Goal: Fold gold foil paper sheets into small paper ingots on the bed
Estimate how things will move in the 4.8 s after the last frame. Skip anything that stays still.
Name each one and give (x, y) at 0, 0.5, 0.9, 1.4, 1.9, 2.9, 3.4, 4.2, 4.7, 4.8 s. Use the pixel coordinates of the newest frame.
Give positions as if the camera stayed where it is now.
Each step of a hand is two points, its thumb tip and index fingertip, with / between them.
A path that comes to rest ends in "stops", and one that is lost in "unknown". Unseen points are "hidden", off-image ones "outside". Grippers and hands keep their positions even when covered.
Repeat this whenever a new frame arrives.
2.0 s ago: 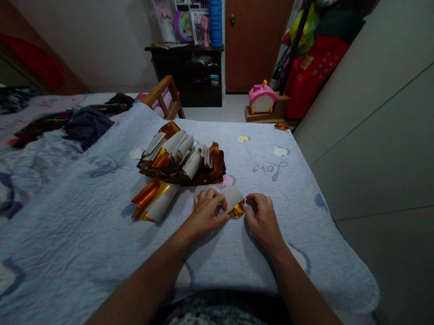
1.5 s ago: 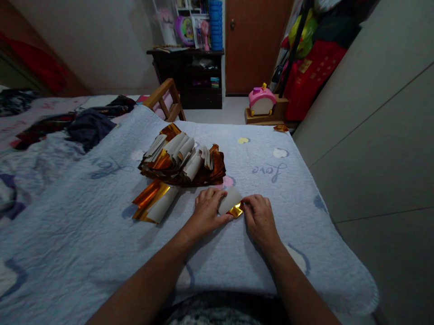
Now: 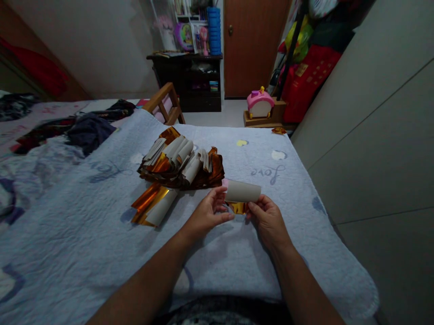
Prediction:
gold foil paper sheet with gray back: (241, 195) (240, 195) (238, 198) (238, 202) (235, 211) (233, 212) (231, 208) (228, 212) stops
left hand: (235, 215)/(230, 188) (232, 201)/(237, 203) (230, 200)/(232, 205) (231, 202)/(227, 203) (227, 207)/(228, 208) (224, 210)/(229, 213) (224, 216)/(227, 214) stops
right hand: (247, 202)/(249, 201) (243, 204)/(244, 199) (236, 212)/(236, 200) (237, 211)/(237, 204) (245, 206)/(243, 200) (239, 215)/(237, 210) (230, 220)/(230, 221) (233, 221)/(224, 203) (241, 226)/(226, 199) (241, 226)/(228, 198)

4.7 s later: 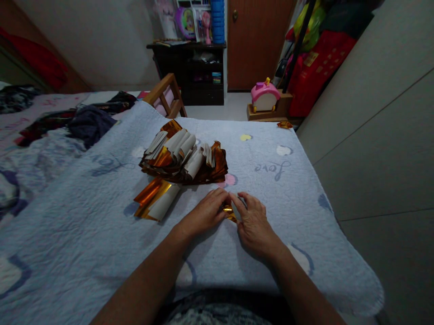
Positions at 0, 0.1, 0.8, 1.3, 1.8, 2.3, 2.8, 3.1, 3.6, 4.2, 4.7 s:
right hand: (244, 222)/(229, 195) (244, 222)/(232, 193) (237, 219)/(230, 193) (235, 218)/(227, 194) (235, 219)/(229, 193) (234, 217)/(230, 194) (244, 211)/(244, 190) (248, 203)/(246, 191) (240, 197)/(242, 194) (242, 196)/(239, 187) (242, 197)/(239, 199)

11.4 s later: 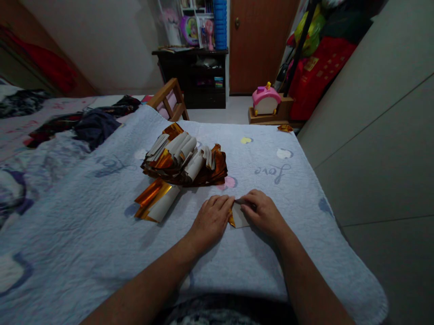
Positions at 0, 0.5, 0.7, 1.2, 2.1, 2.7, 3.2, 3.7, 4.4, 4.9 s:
gold foil paper sheet with gray back: (239, 215) (240, 211) (234, 206) (233, 212) (234, 215) (234, 218) (236, 223) (234, 224) (229, 211) (232, 198)
left hand: (229, 212)/(235, 199) (229, 211)/(229, 199) (230, 213)/(224, 190) (225, 207)/(227, 195) (228, 207)/(227, 195) (228, 203)/(226, 192) (232, 212)/(230, 195) (235, 216)/(234, 203) (227, 201)/(222, 191) (221, 198)/(229, 198)
right hand: (243, 206)/(238, 205) (247, 200)/(240, 194) (245, 199)/(243, 198) (243, 205)/(236, 190) (238, 201)/(237, 202) (237, 206)/(237, 203) (238, 205)/(233, 196) (241, 196)/(241, 200) (234, 216)/(234, 199) (236, 205)/(233, 203)

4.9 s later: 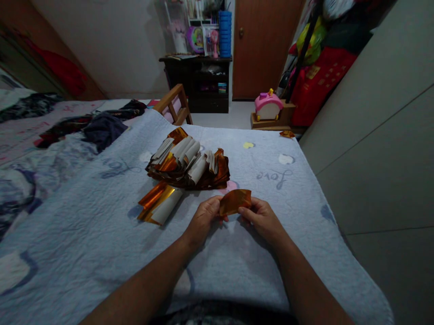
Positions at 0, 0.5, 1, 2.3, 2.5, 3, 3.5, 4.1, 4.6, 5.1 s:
left hand: (224, 202)/(231, 202) (232, 211)/(230, 209) (231, 206)/(229, 202) (226, 202)/(223, 196) (226, 202)/(223, 195) (232, 213)/(222, 188) (228, 211)/(227, 197) (227, 210)/(229, 207) (227, 208)/(228, 209) (227, 207)/(226, 209)
right hand: (238, 209)/(235, 208) (239, 206)/(234, 207) (241, 203)/(241, 199) (244, 213)/(237, 207) (240, 212)/(236, 204) (240, 208)/(238, 203) (241, 207)/(239, 204) (242, 205)/(238, 205) (242, 206)/(239, 205) (243, 206)/(241, 207)

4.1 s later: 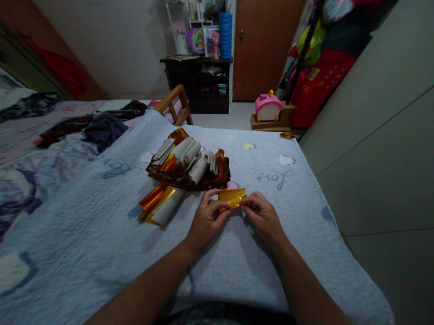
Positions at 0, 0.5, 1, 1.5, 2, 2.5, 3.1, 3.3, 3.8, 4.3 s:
gold foil paper sheet with gray back: (231, 199) (234, 206) (235, 210) (234, 214) (235, 213) (234, 214) (234, 216) stops
right hand: (243, 206)/(239, 206) (243, 207)/(240, 206) (244, 207)/(242, 208) (246, 203)/(241, 200) (246, 205)/(241, 199) (248, 209)/(240, 197) (243, 209)/(241, 201) (243, 209)/(242, 205) (242, 210)/(244, 210) (242, 206)/(245, 208)

